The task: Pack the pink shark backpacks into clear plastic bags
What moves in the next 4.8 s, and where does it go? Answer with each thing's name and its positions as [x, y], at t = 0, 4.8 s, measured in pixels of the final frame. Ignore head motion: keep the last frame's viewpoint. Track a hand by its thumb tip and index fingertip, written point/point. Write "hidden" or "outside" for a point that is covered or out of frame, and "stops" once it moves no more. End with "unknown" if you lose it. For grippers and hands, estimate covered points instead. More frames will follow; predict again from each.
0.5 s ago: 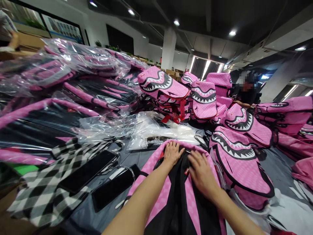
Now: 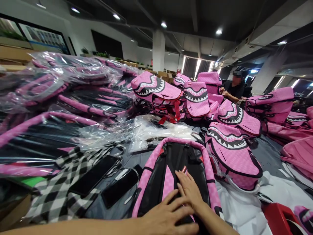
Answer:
pink and black shark backpack: [175, 183] [174, 216]
left hand: [185, 231]/[197, 205] outside
right hand: [178, 184]/[173, 171] outside

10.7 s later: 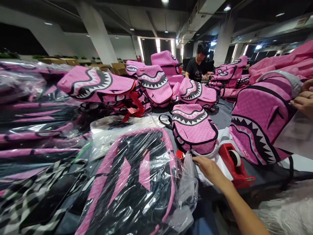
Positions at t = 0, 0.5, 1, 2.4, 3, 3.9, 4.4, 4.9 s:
clear plastic bag: [142, 183] [142, 177] [148, 171] [150, 178] [151, 177] [148, 177] [144, 181] [152, 173]
right hand: [199, 165]/[190, 160] [188, 143]/[181, 135] [202, 184]/[195, 165] [202, 215]/[199, 226] [188, 213]/[185, 204] outside [204, 171]/[201, 167] [204, 183]/[199, 177]

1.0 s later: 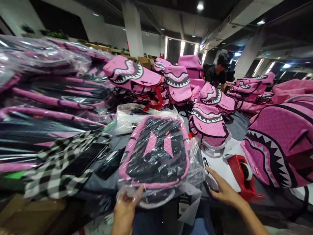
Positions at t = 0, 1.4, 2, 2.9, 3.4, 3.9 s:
pink and black shark backpack: [157, 151] [166, 152] stops
clear plastic bag: [161, 160] [164, 166] [164, 165] [161, 165] [163, 165] [170, 161]
left hand: [143, 187]/[141, 184] [164, 182]/[167, 189] [181, 197]/[175, 199] [192, 234]/outside [192, 205]/[196, 196] [204, 174]/[206, 170]
right hand: [208, 186]/[204, 166] [205, 213]/[198, 224] [192, 207]/[189, 199] outside/[188, 234] [217, 172]/[213, 169] [217, 182]/[212, 176]

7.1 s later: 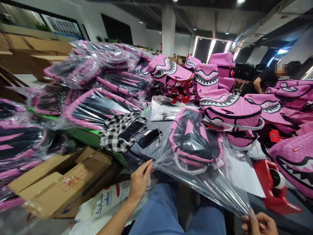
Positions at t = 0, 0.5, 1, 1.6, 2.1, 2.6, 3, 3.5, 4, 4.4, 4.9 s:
clear plastic bag: [196, 155] [196, 156] [191, 156] [192, 155] [195, 151] [195, 148] stops
left hand: [152, 165]/[153, 162] [142, 172]/[141, 176] [139, 173]/[140, 175] [156, 164]/[153, 171] [150, 166]/[152, 158] [152, 157]/[152, 165] [157, 151]/[156, 152] [189, 174]/[185, 166] [187, 172]/[184, 169] [185, 166]/[184, 171] [191, 156]/[183, 159]

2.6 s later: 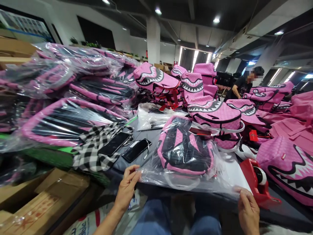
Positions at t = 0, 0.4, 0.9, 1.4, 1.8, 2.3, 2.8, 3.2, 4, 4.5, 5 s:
left hand: [140, 173]/[140, 182] [146, 165]/[145, 166] [182, 185]/[177, 178] [179, 184]/[176, 181] [177, 178]/[176, 183] [182, 166]/[174, 170] [182, 168]/[173, 172] stops

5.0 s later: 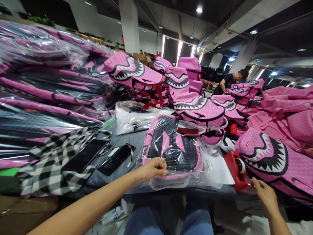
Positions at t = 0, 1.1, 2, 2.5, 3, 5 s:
left hand: [171, 174]/[162, 179] [169, 172]/[160, 178] [168, 171]/[160, 176] [147, 173]/[144, 175] [151, 173]/[148, 169] [152, 167]/[147, 173]
right hand: [250, 177]/[251, 182] [243, 187]/[245, 200] [186, 175]/[190, 172] [184, 177]/[189, 170] [185, 175]/[190, 171] [223, 174]/[226, 186]

